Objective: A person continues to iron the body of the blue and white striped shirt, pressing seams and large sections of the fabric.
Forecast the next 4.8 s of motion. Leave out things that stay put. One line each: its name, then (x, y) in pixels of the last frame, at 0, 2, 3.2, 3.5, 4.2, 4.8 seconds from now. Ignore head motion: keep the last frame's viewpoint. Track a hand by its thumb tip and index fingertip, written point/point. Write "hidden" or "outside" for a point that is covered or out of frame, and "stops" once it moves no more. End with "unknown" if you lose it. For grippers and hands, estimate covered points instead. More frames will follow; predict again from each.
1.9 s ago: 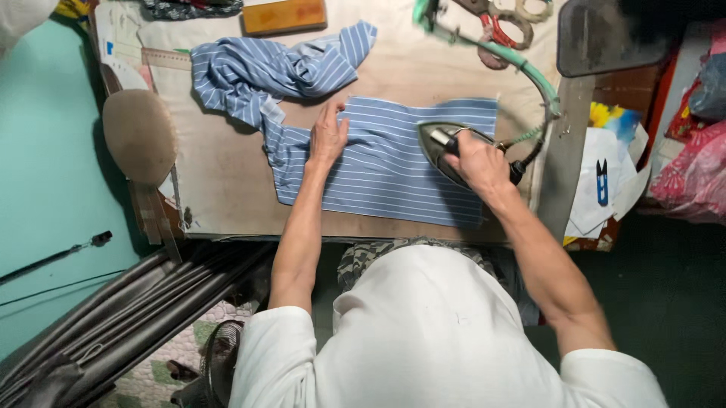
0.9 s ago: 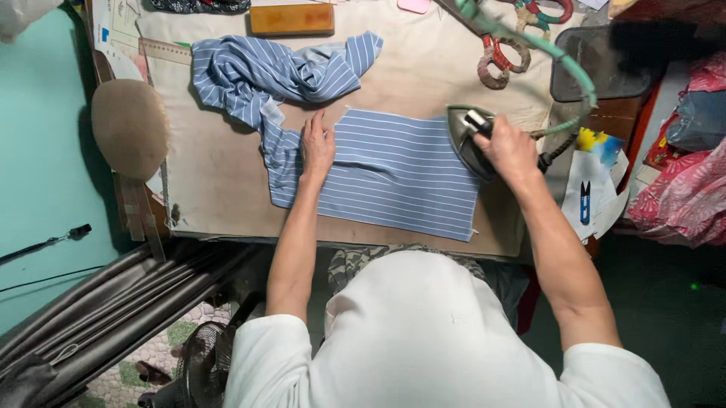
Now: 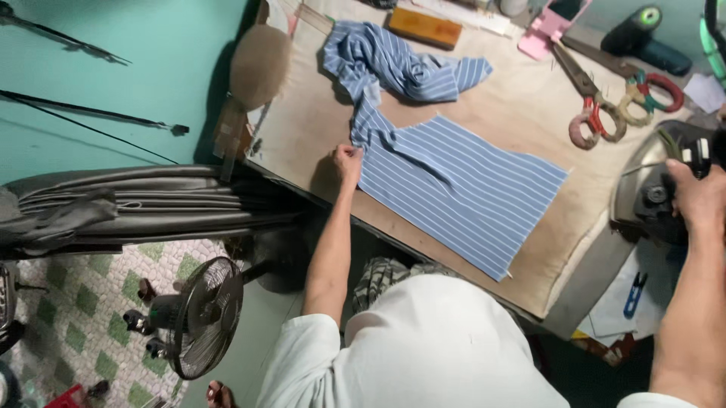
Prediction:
blue and white striped shirt: (414, 159) (195, 26) (388, 137) (376, 154) (403, 148) (405, 162)
right hand: (666, 152)/(681, 169) (464, 123)/(458, 115) (482, 232)/(485, 235) (468, 239)/(475, 237) (491, 236)/(499, 229) (540, 221)/(534, 220)

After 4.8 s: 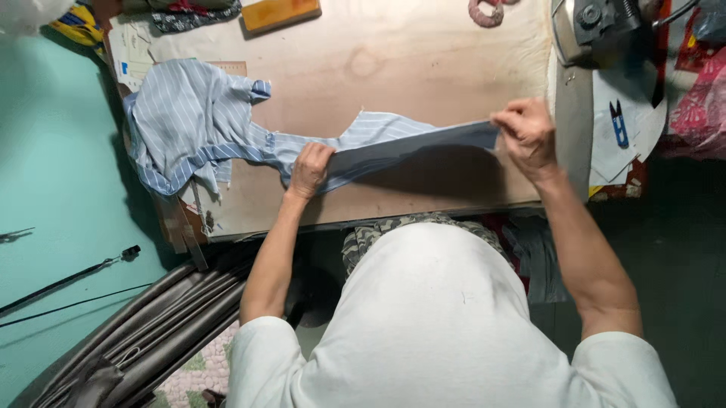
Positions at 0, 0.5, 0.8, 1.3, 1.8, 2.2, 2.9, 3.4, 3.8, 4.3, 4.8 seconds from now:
blue and white striped shirt: (346, 150) (289, 38) (320, 88) (327, 115) (332, 114) (341, 116) (329, 119) (324, 118) (328, 113) (304, 109) (313, 144)
steam iron with green hose: (596, 25) (596, 25) (596, 25) (596, 25) (596, 25) (584, 28) (437, 151) (382, 152) (484, 154) (592, 16) (594, 29)
left hand: (336, 152)/(339, 150) (266, 72)/(270, 58) (316, 112)/(318, 103) (356, 152)/(356, 141) (359, 158)/(337, 139) (338, 134)/(332, 138) (339, 142)/(313, 137) (324, 140)/(301, 131) (316, 135)/(294, 126) (351, 76)/(354, 77) (342, 204)/(342, 203)
right hand: (497, 122)/(492, 124) (524, 29)/(515, 24) (482, 100)/(480, 103) (466, 167)/(465, 150) outside (566, 19)/(585, 13) (432, 167)/(442, 151) (386, 172)/(390, 153) (489, 167)/(504, 154) outside/(595, 6) (521, 64)/(516, 55)

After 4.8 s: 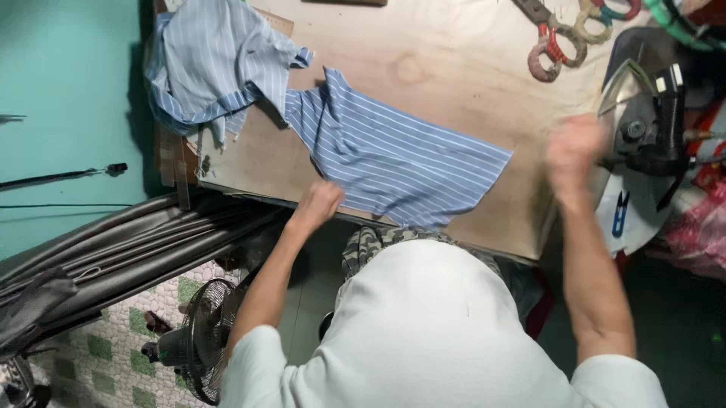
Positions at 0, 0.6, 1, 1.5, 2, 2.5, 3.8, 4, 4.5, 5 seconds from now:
blue and white striped shirt: (335, 130) (350, 146) (309, 150) (331, 160) (337, 146) (362, 118) (358, 128) stops
steam iron with green hose: (641, 122) (641, 122) (641, 122) (641, 122) (641, 122) (641, 122) (635, 124) (638, 120) (431, 115) (406, 120)
left hand: (343, 198)/(343, 198) (352, 109)/(353, 105) (282, 165)/(277, 164) (323, 119)/(325, 112) (337, 97)/(333, 89) (345, 42)/(340, 44) (414, 157)/(404, 134) (410, 153)/(398, 134) (408, 152)/(400, 141) (405, 176)/(390, 175)
right hand: (561, 131)/(559, 121) (476, 165)/(492, 163) (484, 229)/(481, 234) (485, 203)/(484, 203) (489, 189)/(493, 189) (512, 147)/(522, 160) (644, 108)/(688, 105) (645, 107)/(672, 100) (425, 120)/(441, 103) (387, 136)/(406, 113)

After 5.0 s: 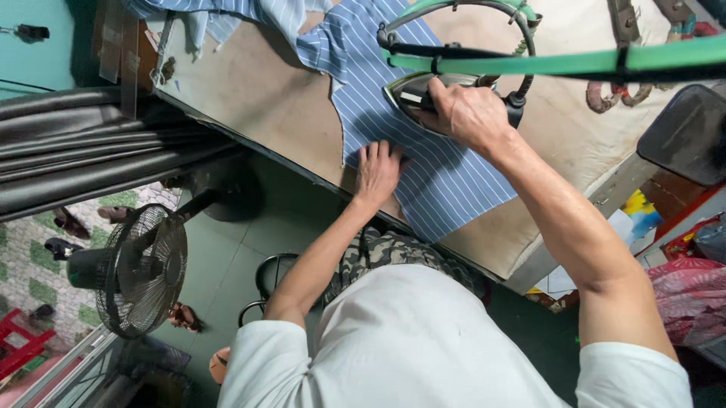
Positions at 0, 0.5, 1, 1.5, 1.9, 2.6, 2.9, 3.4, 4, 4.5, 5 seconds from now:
blue and white striped shirt: (365, 85) (365, 85) (365, 85) (365, 85) (365, 85) (365, 85) (365, 85) (365, 85) (365, 85) (365, 85) (340, 46)
steam iron with green hose: (437, 102) (440, 87) (439, 100) (457, 119) (471, 137) (500, 144) (487, 168) (484, 190) (516, 183) (479, 136) (405, 67)
left hand: (413, 164)/(396, 158) (422, 172)/(407, 143) (412, 164)/(397, 154) (408, 178)/(415, 171) (419, 180)/(420, 178) (448, 208)/(445, 207) (426, 210)/(426, 210) (412, 204)/(412, 204) (433, 172)/(433, 171) (363, 110)/(361, 96) (286, 16)/outside
right hand: (414, 117)/(444, 97) (426, 104)/(447, 83) (432, 122)/(446, 97) (450, 138)/(464, 115) (469, 157)/(483, 142) (501, 161)/(518, 144) (478, 185)/(502, 174) (478, 210)/(497, 199) (515, 187)/(532, 182) (473, 148)/(493, 139) (393, 73)/(416, 62)

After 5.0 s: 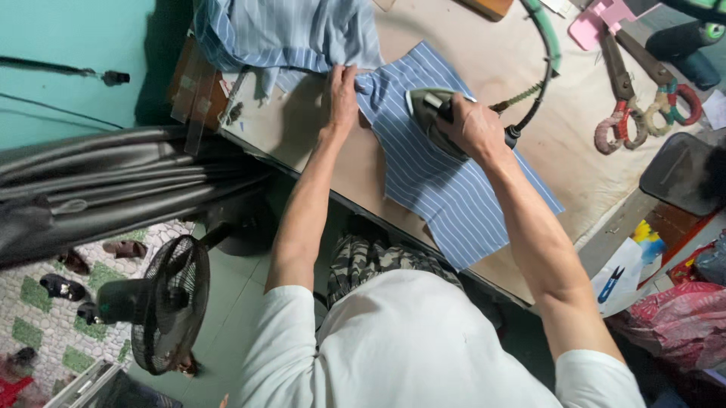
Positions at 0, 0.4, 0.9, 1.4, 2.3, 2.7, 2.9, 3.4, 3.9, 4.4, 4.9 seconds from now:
blue and white striped shirt: (389, 102) (404, 93) (417, 135) (415, 127) (410, 111) (418, 123) (422, 134) (428, 137) (431, 125) (415, 105) (409, 108)
steam iron with green hose: (445, 119) (411, 126) (515, 210) (505, 243) (413, 167) (423, 175) (468, 220) (517, 281) (626, 234) (548, 178) (464, 52)
left hand: (351, 79)/(361, 54) (358, 100)/(366, 82) (387, 100)/(388, 76) unknown
right hand: (437, 124)/(457, 116) (401, 138)/(416, 123) (512, 200)/(530, 206) (482, 238)/(505, 247) (403, 163)/(424, 163) (403, 188)/(421, 177) (451, 245)/(466, 232) (509, 283)/(523, 277) (597, 220)/(618, 223) (527, 188)/(549, 186) (452, 82)/(477, 78)

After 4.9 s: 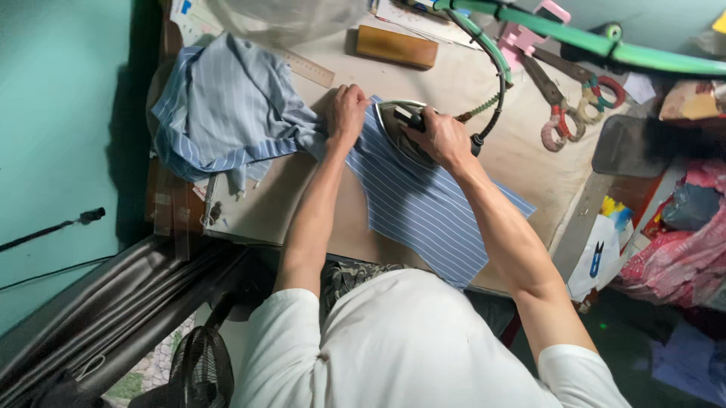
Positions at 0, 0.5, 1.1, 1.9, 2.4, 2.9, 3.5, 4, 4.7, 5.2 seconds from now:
blue and white striped shirt: (374, 164) (376, 175) (392, 166) (379, 218) (392, 184) (437, 148) (406, 177) (405, 185) (405, 186) (401, 191)
steam iron with green hose: (411, 130) (382, 139) (521, 227) (625, 241) (703, 252) stops
left hand: (377, 102)/(365, 100) (346, 104)/(346, 86) (394, 117)/(378, 102) (339, 240)/(359, 235) (365, 157)/(379, 146) (401, 168)/(403, 158) (374, 209)/(359, 199) (367, 215)/(356, 205) (368, 219)/(354, 207) (372, 228)/(365, 213)
right hand: (406, 137)/(426, 127) (381, 133)/(399, 114) (511, 219)/(522, 205) unknown

